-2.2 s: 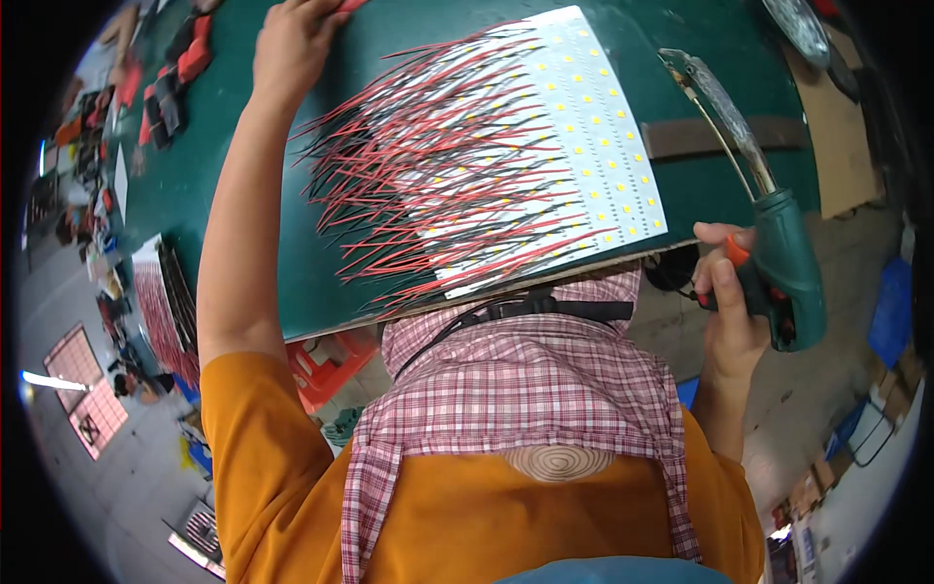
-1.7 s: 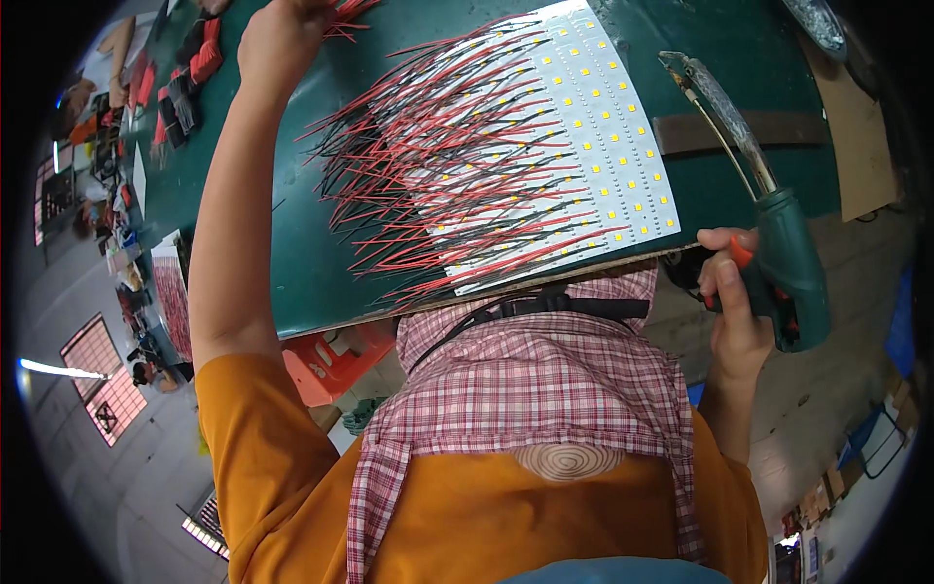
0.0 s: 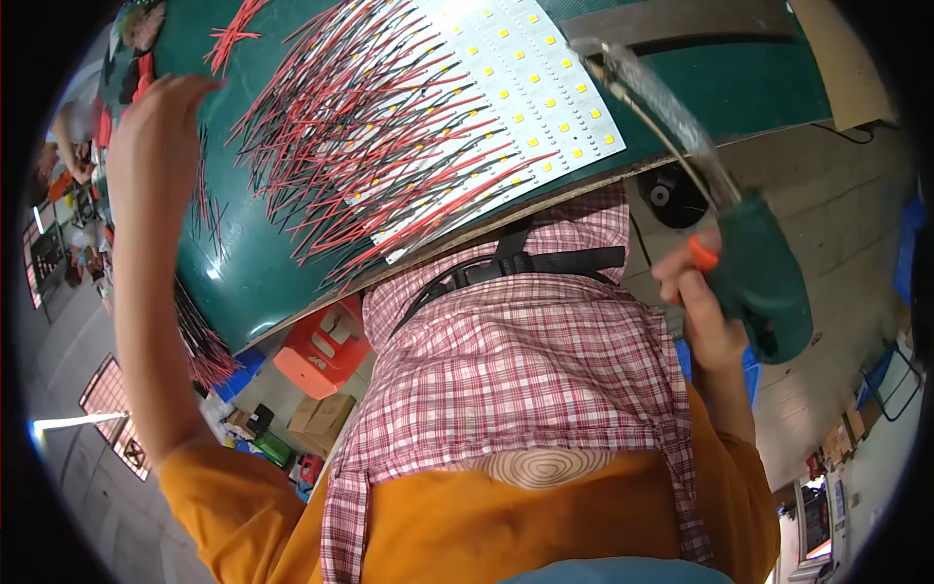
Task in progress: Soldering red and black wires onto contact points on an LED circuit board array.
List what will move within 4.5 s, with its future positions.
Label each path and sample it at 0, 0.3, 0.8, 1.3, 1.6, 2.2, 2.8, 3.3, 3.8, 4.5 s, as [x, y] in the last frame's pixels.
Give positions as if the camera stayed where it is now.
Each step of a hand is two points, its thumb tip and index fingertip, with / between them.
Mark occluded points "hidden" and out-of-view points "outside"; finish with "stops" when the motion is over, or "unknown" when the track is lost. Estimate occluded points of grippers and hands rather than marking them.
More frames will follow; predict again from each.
green soldering gun: [747, 228] [709, 254] [698, 262] [706, 254] [699, 242] [710, 235] [697, 225] [708, 217] [689, 204] [695, 197]
bunch of red wires: [213, 83] [530, 148] [533, 147] [535, 146] [523, 123] [526, 126] [518, 107] [519, 107] [503, 89] [512, 102]
left hand: [203, 85]/[210, 80] [482, 164]/[489, 134] [500, 168]/[502, 138] [499, 168]/[501, 138] [483, 138]/[488, 114] [486, 139]/[491, 117] [473, 127]/[482, 97] [468, 127]/[485, 97] [455, 109]/[468, 77] [454, 111]/[465, 78]
right hand: [676, 265]/[679, 221] [655, 314]/[652, 306] [654, 311]/[652, 298] [652, 310]/[654, 305] [649, 294]/[648, 279] [651, 293]/[649, 287] [644, 283]/[644, 273] [647, 284]/[644, 266] [637, 264]/[633, 259] [644, 266]/[635, 239]

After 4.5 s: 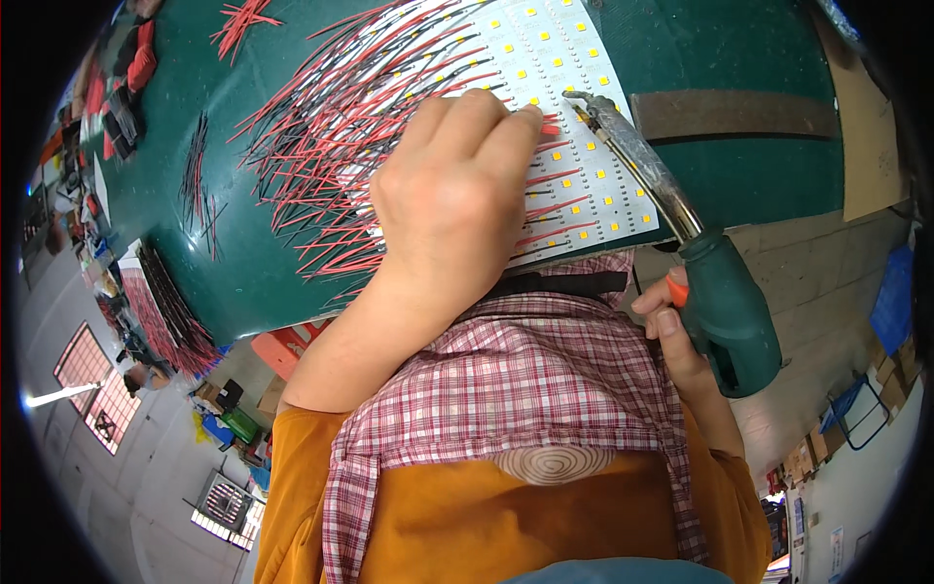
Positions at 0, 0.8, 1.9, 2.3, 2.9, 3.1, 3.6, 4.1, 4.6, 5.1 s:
green soldering gun: [709, 257] [717, 247] [709, 254] [698, 257] [711, 232] [710, 229] [701, 236] [726, 199] [712, 193] [736, 182]
bunch of red wires: [549, 130] [545, 108] [542, 87] [540, 86] [527, 65] [531, 67] [536, 67] [543, 70] [532, 42] [533, 42]
left hand: [506, 142]/[525, 112] [505, 133]/[521, 105] [508, 119]/[520, 90] [507, 120]/[518, 92] [484, 106]/[505, 74] [487, 101]/[509, 70] [489, 101]/[514, 72] [497, 90]/[516, 65] [486, 77]/[508, 52] [487, 70]/[510, 48]
right hand: [654, 310]/[650, 287] [653, 301]/[653, 289] [655, 297]/[652, 290] [650, 303]/[647, 292] [651, 290]/[646, 289] [651, 284]/[647, 286] [650, 294]/[645, 285] [657, 274]/[655, 271] [654, 271]/[652, 266] [676, 264]/[683, 206]

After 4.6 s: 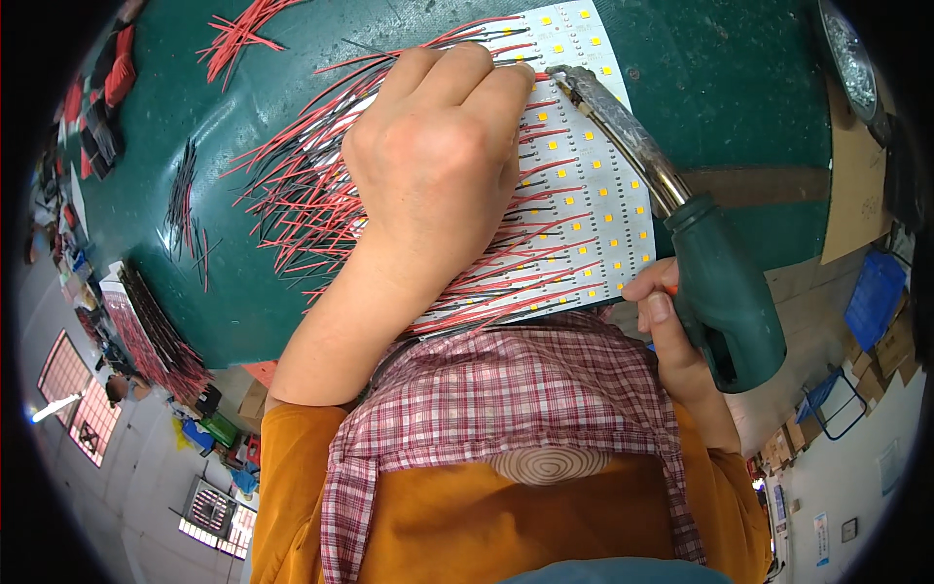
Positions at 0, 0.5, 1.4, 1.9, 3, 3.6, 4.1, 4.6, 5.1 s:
green soldering gun: [696, 226] [720, 221] [720, 190] [731, 198] [728, 237] [728, 238] [750, 234] [743, 249] [743, 242]
bunch of red wires: [539, 77] [539, 78] [547, 41] [552, 48] [565, 71] [571, 74] hidden hidden hidden
left hand: [489, 110]/[514, 87] [490, 103]/[516, 83] [514, 53]/[530, 44] [509, 66]/[531, 54] [527, 83]/[547, 72] [532, 101]/[543, 90] [483, 50]/[491, 33] [461, 88]/[443, 67] [262, 34]/outside
right hand: [639, 296]/[637, 292] [660, 293]/[669, 240] [664, 267]/[673, 225] [662, 276]/[667, 238] [667, 302]/[674, 285] [662, 302]/[664, 275] [690, 292]/[703, 248] [683, 304]/[699, 254] [687, 298]/[704, 254]

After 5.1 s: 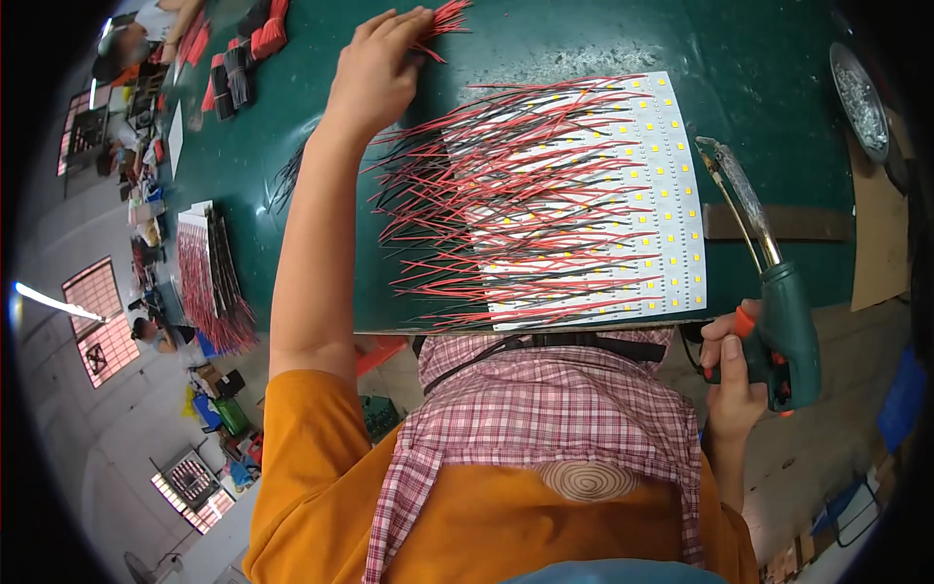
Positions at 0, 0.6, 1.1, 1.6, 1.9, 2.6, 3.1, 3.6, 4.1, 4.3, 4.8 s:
green soldering gun: [781, 286] [777, 284] [771, 293] [768, 291] [765, 291] [762, 299] [745, 322] [725, 382] [715, 386] stops
bunch of black wires: [289, 175] [305, 141] [308, 148] [308, 141] [317, 138] [310, 138] [376, 140] [548, 216] [653, 280] stops
left hand: [411, 48]/[424, 3] [308, 146]/[304, 136] [287, 138]/[285, 131] [291, 132]/[286, 126] [294, 134]/[290, 131] [327, 157]/[327, 164] [338, 149]/[362, 128] [623, 281]/[650, 278] [627, 288]/[639, 274] [624, 280]/[641, 275] [624, 280]/[646, 276]
right hand: [729, 340]/[746, 299] [720, 339]/[737, 299] [716, 344]/[732, 304] [717, 341]/[732, 301] [714, 341]/[729, 302] [709, 350]/[725, 309] [697, 368]/[708, 334] [681, 414]/[680, 398] [682, 412]/[685, 392] [678, 416]/[684, 391] [673, 417]/[684, 397]

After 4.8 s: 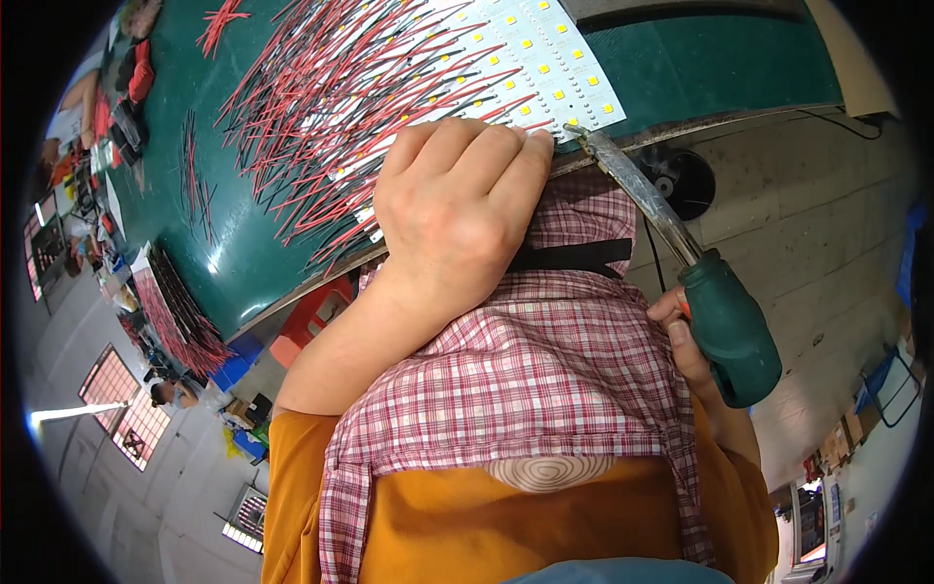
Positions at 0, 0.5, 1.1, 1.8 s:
green soldering gun: [706, 277] [716, 273] [706, 254] [710, 248]
bunch of black wires: [556, 142] [556, 142] [540, 123] [537, 127]
left hand: [517, 153]/[542, 138] [526, 165]/[535, 141] [509, 139]/[518, 119] [498, 138]/[512, 116]
right hand: [661, 323]/[669, 295] [668, 313]/[662, 311] [659, 309]/[662, 281] [659, 301]/[657, 288]

